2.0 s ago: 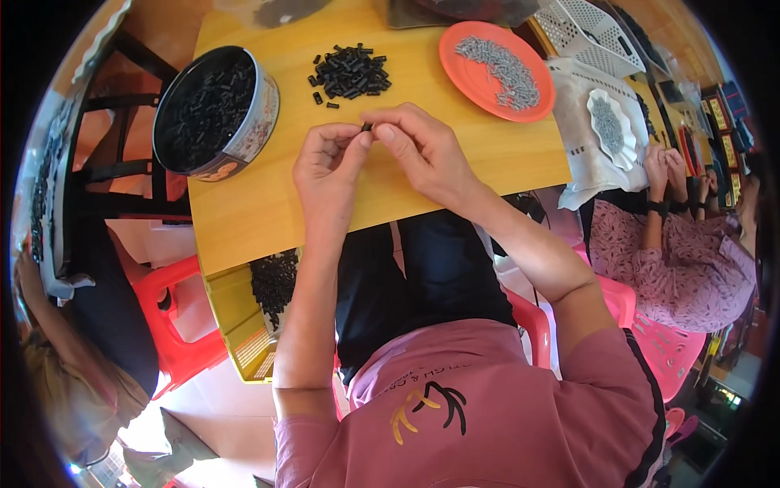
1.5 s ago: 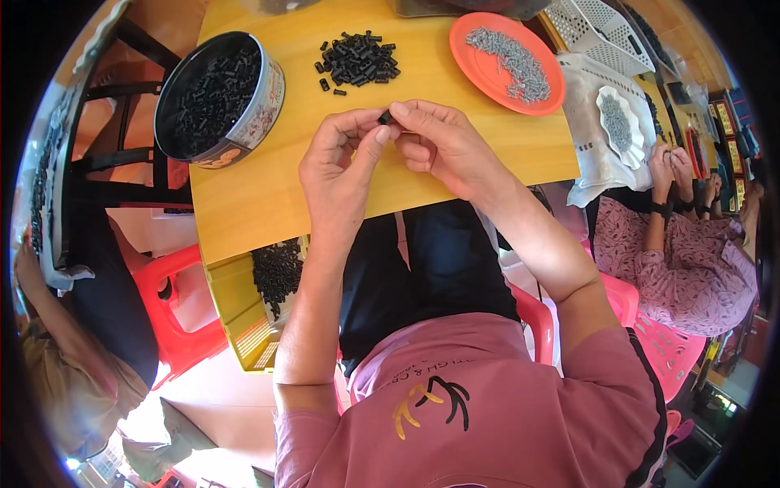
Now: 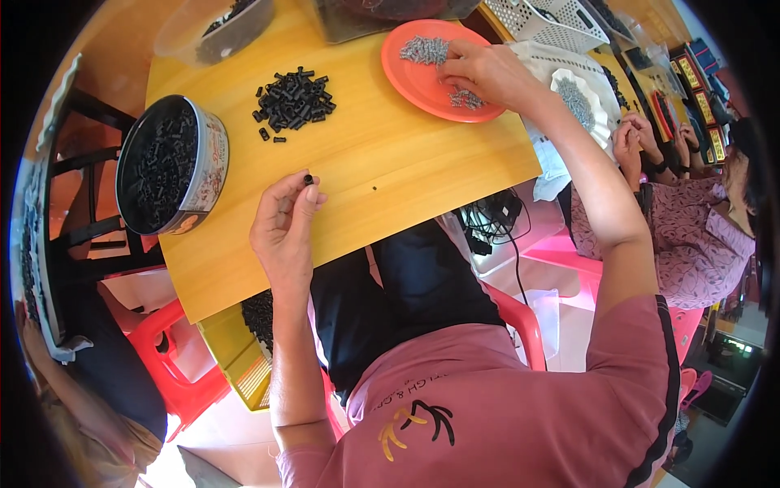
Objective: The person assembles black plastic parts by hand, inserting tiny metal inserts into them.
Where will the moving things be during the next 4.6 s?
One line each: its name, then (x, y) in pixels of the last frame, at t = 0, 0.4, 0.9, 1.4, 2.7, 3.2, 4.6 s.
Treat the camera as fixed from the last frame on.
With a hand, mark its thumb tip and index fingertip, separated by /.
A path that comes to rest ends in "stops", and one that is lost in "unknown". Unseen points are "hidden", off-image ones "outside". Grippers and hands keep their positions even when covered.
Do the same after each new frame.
tiny metal spring insert: hidden hidden hidden hidden (321, 143) (308, 173) (314, 177)
right hand: (452, 77)/(447, 70) (429, 78)/(422, 69) (316, 174)/(307, 164) (321, 171)/(313, 163) (333, 140)/(321, 131) (317, 172)/(309, 164) (328, 179)/(318, 173)

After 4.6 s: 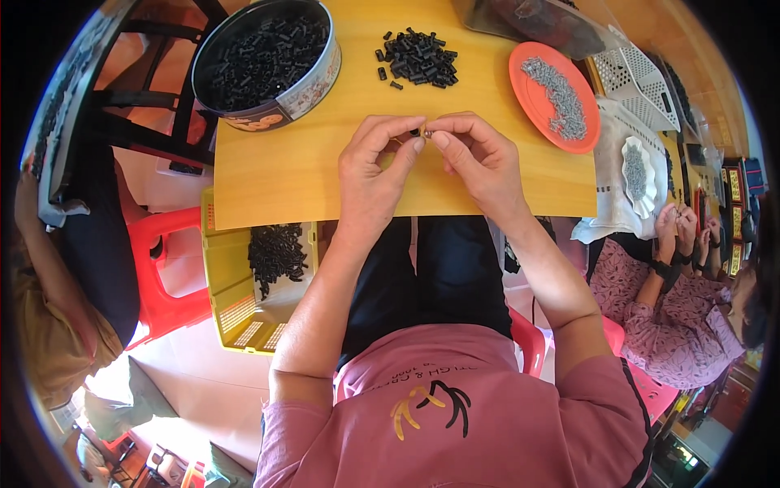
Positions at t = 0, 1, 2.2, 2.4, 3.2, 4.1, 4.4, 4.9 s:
black plastic part: (414, 132) (425, 138) (414, 129) (416, 129) (418, 133) (432, 134) (446, 148) (464, 174)
black plastic part: (396, 85) (396, 85) hidden hidden (425, 131) (444, 134) (461, 150) (482, 178)
left hand: (423, 144)/(422, 121) (426, 146)/(422, 137) (416, 141)/(411, 124) (415, 140)/(411, 121) (421, 141)/(417, 129) (432, 143)/(428, 126) (446, 157)/(445, 139) (468, 187)/(477, 164)
right hand: (440, 139)/(430, 129) (445, 142)/(444, 136) (402, 97)/(404, 88) (414, 110)/(417, 104) (435, 132)/(430, 120) (456, 129)/(434, 147) (478, 137)/(444, 157) (492, 163)/(454, 180)

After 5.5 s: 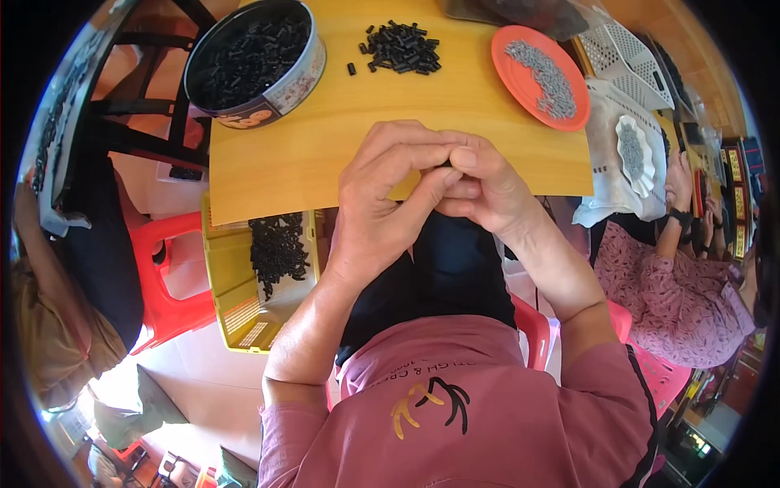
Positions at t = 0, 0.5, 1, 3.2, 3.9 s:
black plastic part: (351, 68) (351, 68) hidden (442, 132) (442, 133)
left hand: (448, 173)/(450, 154) (272, 266)/(257, 249) (340, 256)/(339, 237) (438, 146)/(436, 133) (440, 147)/(436, 132)
right hand: (456, 144)/(423, 156) (350, 8)/(323, 10) (353, 76)/(359, 69) (536, 81)/(536, 74) (544, 69)/(542, 60)

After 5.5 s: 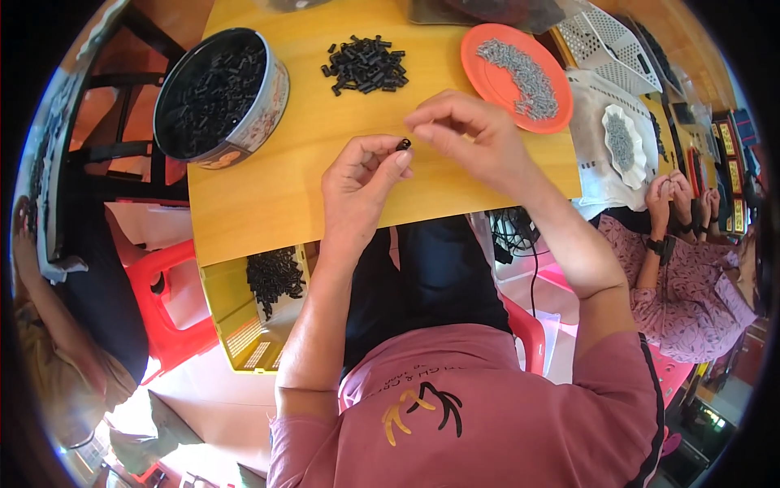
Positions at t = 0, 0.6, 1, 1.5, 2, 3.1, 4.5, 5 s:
black plastic part: (403, 144) (398, 144) (377, 136) (348, 149) (360, 156) (362, 156) (376, 154) (402, 170)
black plastic part: hidden hidden hidden hidden hidden (365, 150) (385, 145) (412, 168)
left hand: (402, 155)/(398, 141) (401, 153)/(395, 142) (381, 146)/(373, 137) (351, 161)/(343, 148) (364, 169)/(357, 155) (366, 165)/(359, 153) (378, 169)/(374, 154) (398, 182)/(398, 163)
right hand: (431, 124)/(419, 115) (410, 142)/(400, 131) (389, 136)/(376, 111) (366, 95)/(347, 87) (376, 131)/(365, 123) (377, 150)/(362, 140) (404, 150)/(388, 135) (430, 148)/(394, 186)

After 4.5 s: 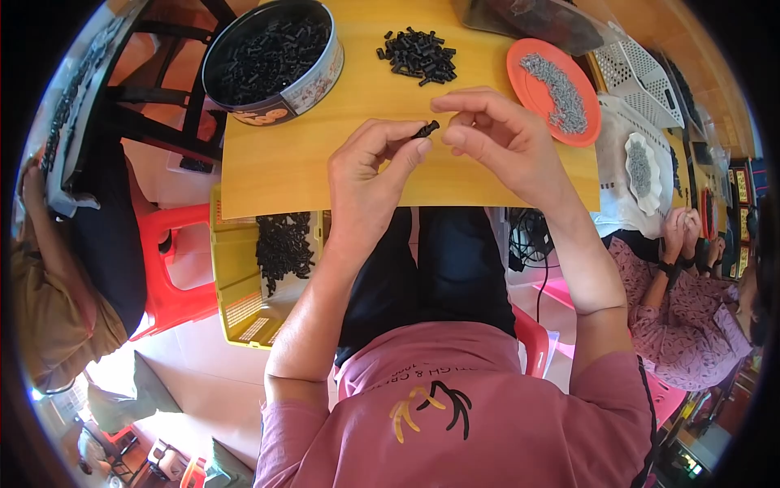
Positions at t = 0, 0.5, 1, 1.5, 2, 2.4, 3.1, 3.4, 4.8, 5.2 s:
black plastic part: (423, 132) (449, 147) (489, 191) (464, 164) (453, 154) (461, 168) (333, 220) hidden hidden hidden
black plastic part: (433, 126) (459, 146) (503, 190) (471, 163) (465, 151) (468, 168) (342, 216) hidden hidden hidden
left hand: (423, 146)/(420, 132) (443, 158)/(447, 139) (472, 198)/(484, 177) (456, 177)/(459, 158) (453, 166)/(452, 148) (457, 182)/(461, 159) (337, 229)/(332, 209) (282, 260)/(277, 244) (435, 140)/(435, 134) (435, 138)/(435, 129)
right hand: (454, 130)/(439, 115) (479, 130)/(438, 162) (510, 167)/(468, 184) (476, 164)/(481, 159) (479, 152)/(473, 149) (480, 152)/(456, 180) (431, 146)/(422, 139) (457, 84)/(451, 73) (456, 104)/(464, 98) (462, 110)/(469, 103)

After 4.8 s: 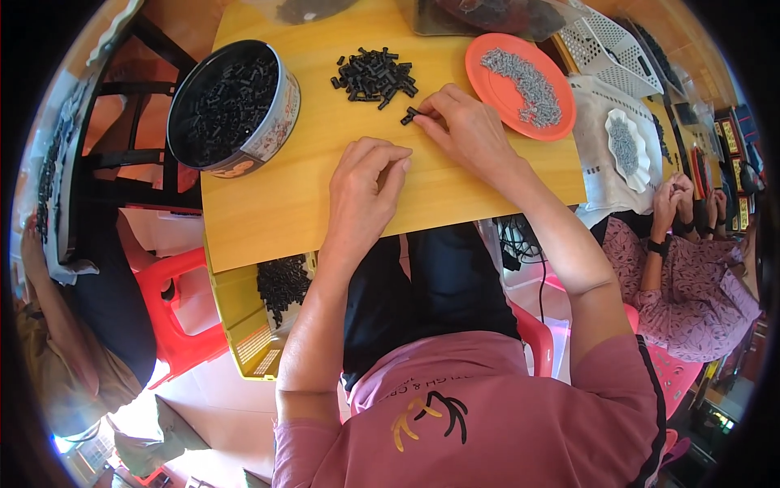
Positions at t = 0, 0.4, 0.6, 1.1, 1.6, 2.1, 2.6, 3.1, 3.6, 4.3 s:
black plastic part: (414, 112) (420, 114) (419, 128) (414, 141) (411, 152) (427, 168) (417, 164) stops
left hand: (404, 163)/(404, 157) (404, 162)/(403, 151) (408, 152)/(407, 136) (413, 152)/(408, 136) (403, 157)/(400, 142) (421, 176)/(421, 160) (414, 173)/(414, 157) stops
right hand: (422, 120)/(430, 111) (428, 126)/(435, 117) (427, 137)/(425, 130) (424, 152)/(421, 139) (426, 162)/(419, 144) (472, 152)/(467, 138) (526, 109)/(524, 100) (521, 97)/(518, 89) (524, 88)/(526, 81) (511, 97)/(514, 94)

